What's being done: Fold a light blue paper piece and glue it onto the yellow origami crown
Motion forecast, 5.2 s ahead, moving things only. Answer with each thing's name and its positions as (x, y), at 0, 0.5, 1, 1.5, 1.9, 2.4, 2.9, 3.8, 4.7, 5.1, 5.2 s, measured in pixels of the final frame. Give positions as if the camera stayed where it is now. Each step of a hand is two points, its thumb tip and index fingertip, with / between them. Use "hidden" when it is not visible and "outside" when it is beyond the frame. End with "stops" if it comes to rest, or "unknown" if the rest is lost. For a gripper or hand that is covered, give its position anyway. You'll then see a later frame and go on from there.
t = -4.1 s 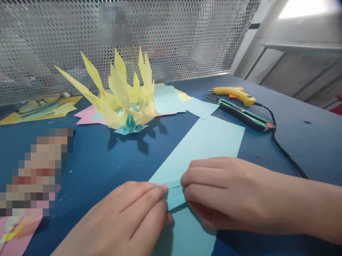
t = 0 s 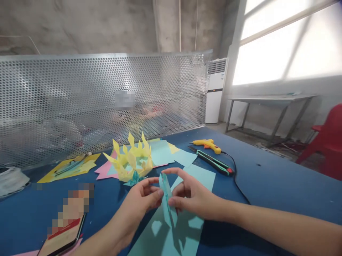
folded light blue paper piece: (167, 199) (167, 204) (167, 210) (170, 202) (171, 201) (171, 197) (171, 195) (167, 194) (170, 206) (169, 202) (169, 202)
left hand: (166, 187)/(160, 181) (168, 197)/(163, 186) (167, 200)/(165, 195) (168, 198)/(171, 193) (171, 202)/(170, 187) (172, 200)/(167, 194) (175, 200)/(171, 187) (173, 201)/(169, 184) (180, 208)/(179, 199) (171, 197)/(174, 190) (171, 196)/(174, 190)
right hand: (166, 204)/(162, 178) (168, 206)/(169, 190) (167, 207)/(176, 199) (172, 198)/(173, 194) (172, 196)/(175, 189) (175, 194)/(166, 203) (178, 190)/(169, 199) (174, 191)/(166, 194) (172, 195)/(171, 197) stops

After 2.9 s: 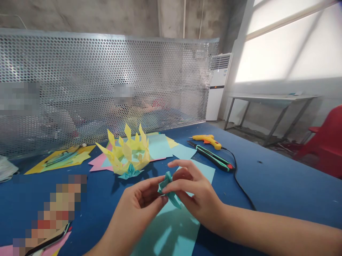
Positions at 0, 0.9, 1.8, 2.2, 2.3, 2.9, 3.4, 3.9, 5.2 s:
folded light blue paper piece: (168, 190) (164, 188) (166, 202) (165, 197) (166, 197) (164, 196) (161, 193) (160, 191) (159, 198)
left hand: (173, 196)/(169, 181) (171, 196)/(166, 178) (178, 204)/(176, 194) (167, 191)/(171, 185) (168, 191)/(172, 185) (168, 190)/(173, 185) (163, 186)/(170, 182) (163, 188)/(163, 182) (161, 196)/(159, 200)
right hand: (176, 184)/(165, 194) (172, 186)/(162, 188) (169, 190)/(168, 192) (171, 189)/(168, 189) (171, 190)/(168, 189) (170, 185)/(172, 190) (171, 190)/(164, 191) (173, 199)/(161, 194) (168, 199)/(165, 205)

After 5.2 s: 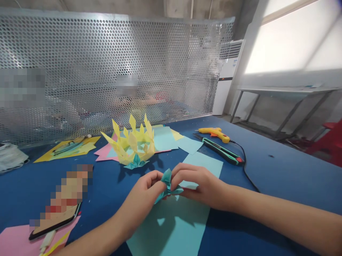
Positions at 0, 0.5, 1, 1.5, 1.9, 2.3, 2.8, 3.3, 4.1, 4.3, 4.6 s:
folded light blue paper piece: (168, 187) (167, 186) (166, 183) (164, 179) (169, 178) (169, 179) (168, 182) (168, 182) (169, 181) (168, 183) (167, 175)
left hand: (170, 186)/(168, 189) (172, 191)/(166, 193) (173, 190)/(168, 194) (170, 187)/(165, 189) (176, 185)/(170, 190) (179, 185)/(174, 189) (179, 197)/(173, 189) (177, 196)/(171, 194) (177, 189)/(172, 192) (177, 190)/(172, 193) (174, 180)/(163, 170)
right hand: (178, 188)/(175, 194) (180, 187)/(177, 198) (183, 189)/(176, 200) (180, 186)/(170, 191) (175, 187)/(173, 186) (171, 187)/(174, 184) (173, 187)/(173, 187) (171, 185)/(175, 184) (175, 183)/(164, 172) (172, 185)/(167, 181) (172, 176)/(170, 176)

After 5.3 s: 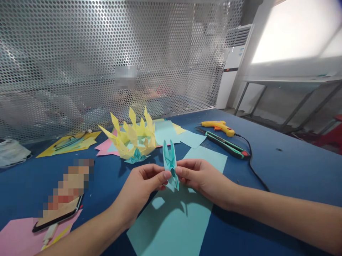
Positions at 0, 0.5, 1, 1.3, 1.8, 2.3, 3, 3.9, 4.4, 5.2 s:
folded light blue paper piece: (171, 166) (171, 167) (170, 168) (169, 169) (170, 170) (171, 168) (173, 170) (170, 172) (172, 178) (174, 183)
left hand: (175, 173)/(169, 179) (175, 175)/(169, 178) (172, 178)/(165, 179) (173, 176)/(168, 179) (173, 180)/(171, 176) (174, 180)/(169, 165) (165, 166)/(168, 164) (173, 172)/(165, 162) (176, 176)/(170, 176) (180, 189)/(176, 185)
right hand: (171, 171)/(169, 172) (171, 174)/(174, 179) (169, 179)/(173, 181) (169, 183)/(172, 183) (169, 183)/(174, 184) (170, 176)/(175, 181) (173, 176)/(174, 164) (171, 176)/(171, 169) (173, 178)/(176, 178) (173, 178)/(175, 168)

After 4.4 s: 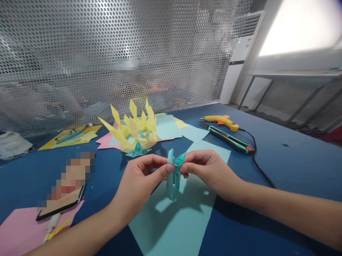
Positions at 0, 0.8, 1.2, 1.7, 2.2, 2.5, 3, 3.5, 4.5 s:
folded light blue paper piece: (175, 171) (176, 176) (177, 176) (180, 178) (179, 176) (178, 177) (178, 177) (173, 168) (170, 170)
left hand: (178, 168)/(172, 169) (183, 182)/(178, 178) (181, 176)/(180, 176) (182, 176)/(172, 164) (182, 171)/(168, 167) (185, 176)/(176, 167) (182, 178)/(180, 168) (177, 167)/(176, 164) (174, 166)/(173, 162)
right hand: (175, 171)/(178, 171) (176, 171)/(177, 161) (178, 164)/(188, 164) (183, 168)/(176, 170) (183, 170)/(176, 173) (180, 170)/(178, 172) (180, 167)/(177, 174) (181, 171)/(171, 172) (173, 170)/(171, 167)

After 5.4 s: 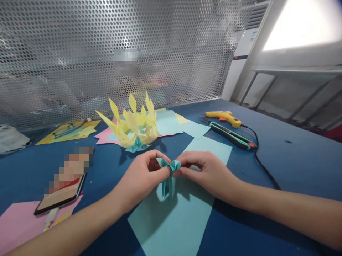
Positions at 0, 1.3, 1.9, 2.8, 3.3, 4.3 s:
folded light blue paper piece: (170, 171) (180, 159) (179, 168) (177, 164) (179, 161) (171, 158)
left hand: (175, 170)/(170, 168) (173, 164)/(176, 163) (168, 164)/(178, 174) (190, 173)/(175, 161) (183, 164)/(183, 164) (179, 167)/(179, 167)
right hand: (175, 172)/(171, 175) (180, 165)/(179, 171) (179, 172)/(181, 176) (177, 167)/(181, 174) (179, 165)/(185, 176) (180, 168)/(183, 165)

